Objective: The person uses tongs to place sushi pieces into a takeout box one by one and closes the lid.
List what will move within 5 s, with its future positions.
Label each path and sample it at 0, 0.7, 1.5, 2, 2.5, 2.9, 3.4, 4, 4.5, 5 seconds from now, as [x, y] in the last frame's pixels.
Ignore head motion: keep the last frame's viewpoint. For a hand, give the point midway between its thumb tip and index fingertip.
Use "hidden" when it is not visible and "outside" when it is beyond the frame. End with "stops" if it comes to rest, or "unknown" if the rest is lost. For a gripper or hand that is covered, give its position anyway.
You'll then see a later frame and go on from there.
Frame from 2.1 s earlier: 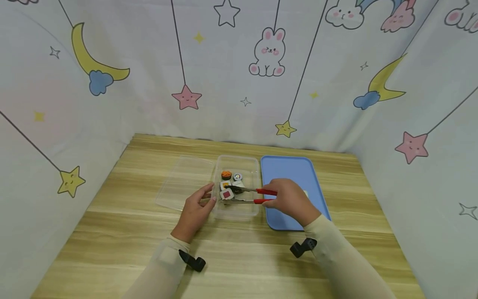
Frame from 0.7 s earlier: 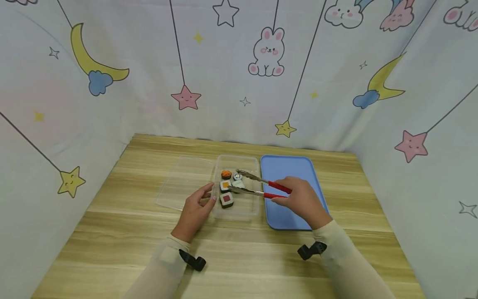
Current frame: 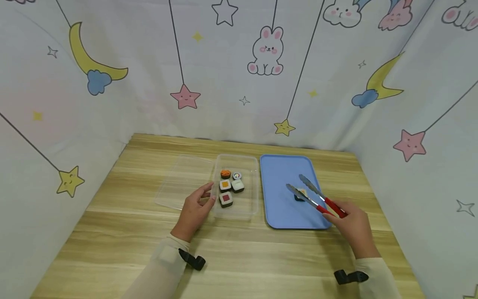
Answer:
red-handled metal tongs: [320, 202] [324, 214] [316, 200] [287, 194] [270, 193] [265, 191] [265, 189] [305, 175] [337, 192] [336, 197]
sushi piece with orange center: [300, 194] [301, 195] [291, 179] [259, 178] [241, 185] [238, 190] [241, 196] stops
right hand: [320, 207] [325, 217] [316, 203] [288, 197] [271, 196] [266, 195] [266, 194] [303, 179] [332, 196] [331, 201]

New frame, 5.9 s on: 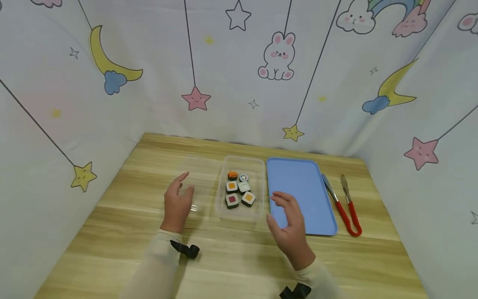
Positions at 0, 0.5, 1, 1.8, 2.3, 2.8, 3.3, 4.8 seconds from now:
clear plastic lid: [195, 184] [195, 184] [197, 183] [189, 184] [184, 169] [189, 160] [217, 161] [239, 184]
left hand: [188, 178] [179, 176] [180, 177] [167, 178] [159, 173] [166, 171] [195, 174] [218, 173]
right hand: [265, 203] [191, 207] [194, 193] [189, 197] [190, 190] [209, 175] [235, 170] [256, 173]

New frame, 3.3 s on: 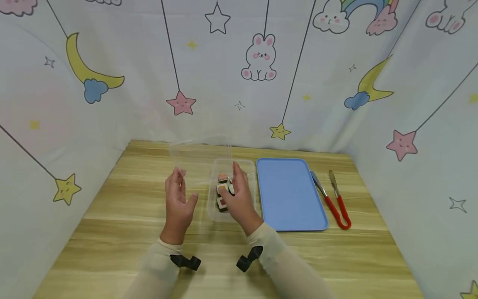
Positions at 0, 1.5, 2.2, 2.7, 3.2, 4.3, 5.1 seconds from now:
clear plastic lid: [205, 164] [228, 186] [231, 185] [231, 187] [232, 188] [232, 187] [233, 183]
left hand: [184, 179] [207, 176] [213, 173] [216, 176] [216, 177] [212, 174] [223, 162]
right hand: [224, 172] [245, 173] [245, 180] [245, 180] [246, 182] [247, 183] [233, 165]

